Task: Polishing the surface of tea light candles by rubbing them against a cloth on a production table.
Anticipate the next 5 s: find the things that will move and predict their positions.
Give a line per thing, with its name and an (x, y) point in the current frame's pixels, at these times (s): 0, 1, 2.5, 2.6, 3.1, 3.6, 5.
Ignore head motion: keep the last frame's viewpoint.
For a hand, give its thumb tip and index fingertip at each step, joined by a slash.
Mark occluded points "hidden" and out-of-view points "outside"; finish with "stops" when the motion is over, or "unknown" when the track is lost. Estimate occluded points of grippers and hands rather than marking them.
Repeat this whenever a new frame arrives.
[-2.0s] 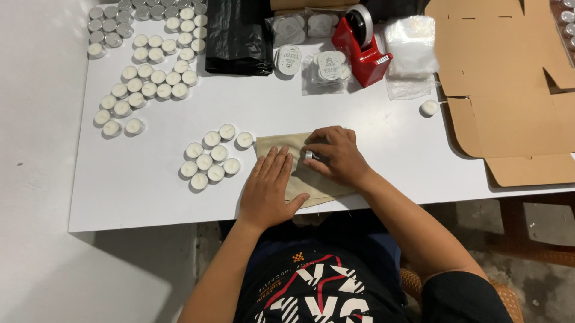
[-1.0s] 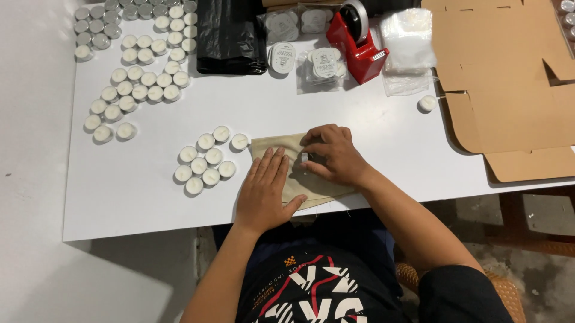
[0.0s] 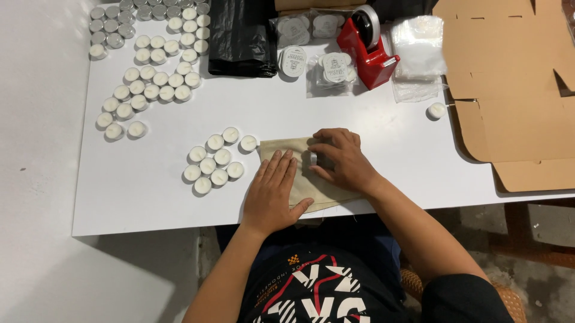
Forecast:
white tea light candle: (314, 159) (313, 159) (443, 132) (443, 130) (437, 131) stops
white tea light candle: (249, 143) (249, 143) (249, 143) (249, 143) (249, 143) hidden (317, 151)
left hand: (314, 201)/(295, 161) (314, 201)/(295, 160) (313, 201)/(297, 161) (314, 201)/(298, 161) (271, 165)/(274, 150) (268, 158)/(276, 141) (313, 197)/(294, 153)
right hand: (311, 168)/(311, 150) (311, 169)/(310, 151) (433, 133)/(441, 131) (434, 132)/(443, 129) (339, 177)/(342, 164) (339, 175)/(342, 162) (316, 160)/(316, 144)

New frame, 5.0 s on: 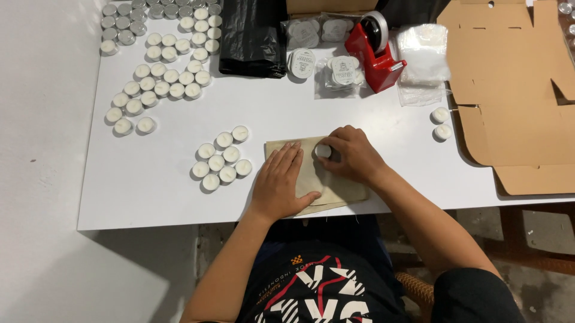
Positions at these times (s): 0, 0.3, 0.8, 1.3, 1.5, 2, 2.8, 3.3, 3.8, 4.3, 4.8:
white tea light candle: (323, 151) (326, 147) (320, 158) (312, 170) (329, 139) (309, 174) (329, 135) (307, 174) (337, 132) (313, 174) (343, 147)
right hand: (322, 160)/(322, 144) (324, 156)/(325, 140) (321, 170)/(319, 148) (311, 181)/(308, 164) (328, 148)/(329, 133) (308, 185)/(304, 167) (327, 145)/(330, 129) (307, 184)/(302, 167) (336, 142)/(338, 124) (311, 185)/(311, 167) (340, 156)/(342, 141)

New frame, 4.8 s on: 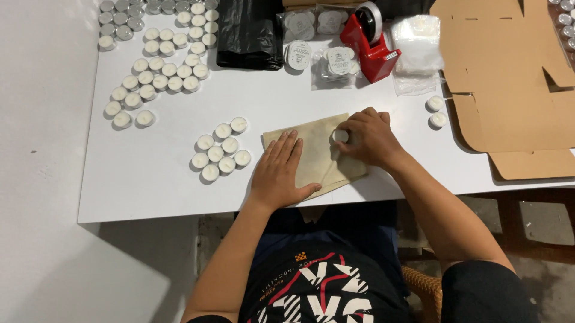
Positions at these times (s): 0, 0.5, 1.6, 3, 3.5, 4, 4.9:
white tea light candle: (341, 136) (313, 140) (303, 139) (305, 138) (305, 138) (306, 141) (307, 148)
right hand: (338, 145)/(340, 130) (313, 148)/(310, 131) (303, 148)/(302, 131) (303, 147)/(304, 130) (303, 145)/(303, 130) (308, 142)/(305, 133) (302, 157)/(305, 145)

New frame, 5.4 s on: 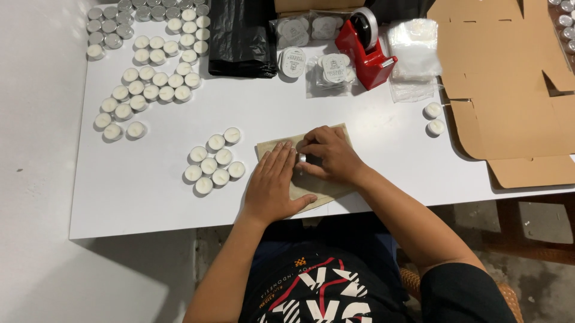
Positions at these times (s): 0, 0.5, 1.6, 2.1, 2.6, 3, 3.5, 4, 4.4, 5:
white tea light candle: (301, 158) (301, 158) (412, 106) stops
white tea light candle: (232, 135) (232, 135) (232, 135) (232, 135) (234, 135) (298, 160) (307, 157) (303, 177) (320, 139) (319, 138)
left hand: (317, 200)/(293, 151) (317, 200)/(294, 151) (317, 199)/(293, 152) (318, 200)/(294, 152) (236, 145)/(235, 129) (297, 173)/(302, 152) (310, 191)/(293, 148) (309, 194)/(292, 146) (315, 193)/(292, 147) (314, 193)/(290, 145)
right hand: (298, 167)/(303, 154) (299, 166)/(302, 151) (406, 114)/(412, 98) (371, 146)/(372, 125) (333, 169)/(333, 150) (333, 168)/(334, 151) (304, 164)/(302, 150) (302, 187)/(297, 169) (318, 150)/(318, 133) (317, 148)/(318, 132)

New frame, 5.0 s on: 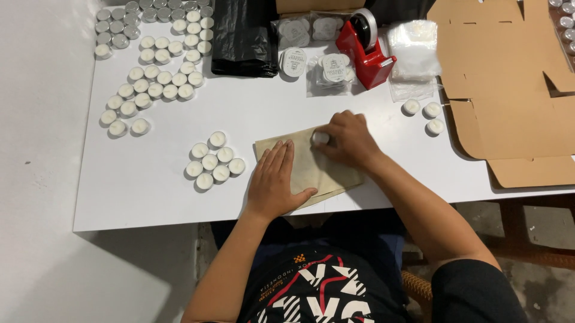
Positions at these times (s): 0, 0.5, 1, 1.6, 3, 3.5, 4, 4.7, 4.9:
white tea light candle: (321, 138) (302, 171) (324, 134) (319, 137) (300, 175) (318, 139) (311, 155) (332, 138) (309, 180)
right hand: (318, 148)/(320, 132) (298, 181)/(297, 165) (322, 142)/(321, 127) (318, 145)/(319, 131) (294, 185)/(294, 167) (315, 147)/(317, 132) (309, 164)/(312, 148) (329, 144)/(331, 131) (306, 188)/(305, 173)

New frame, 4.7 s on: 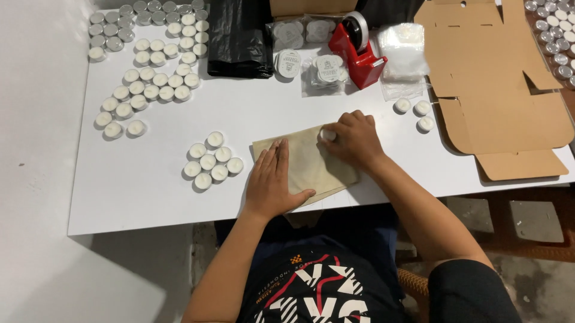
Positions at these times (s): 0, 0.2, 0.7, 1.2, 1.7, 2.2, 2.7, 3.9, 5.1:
white tea light candle: (328, 135) (306, 176) (328, 135) (302, 166) (307, 142) (300, 152) (298, 150) stops
left hand: (314, 194)/(285, 141) (307, 195)/(285, 141) (312, 194)/(285, 141) (309, 196)/(286, 140) (313, 196)/(285, 142) (309, 196)/(285, 141) (311, 196)/(286, 140) (313, 195)/(292, 151) (313, 195)/(290, 152)
right hand: (325, 141)/(327, 128) (303, 185)/(302, 170) (327, 143)/(328, 129) (300, 174)/(297, 158) (305, 151)/(307, 136) (301, 162)/(301, 148) (300, 159)/(296, 143) (298, 152)/(293, 142) (297, 157)/(295, 150)

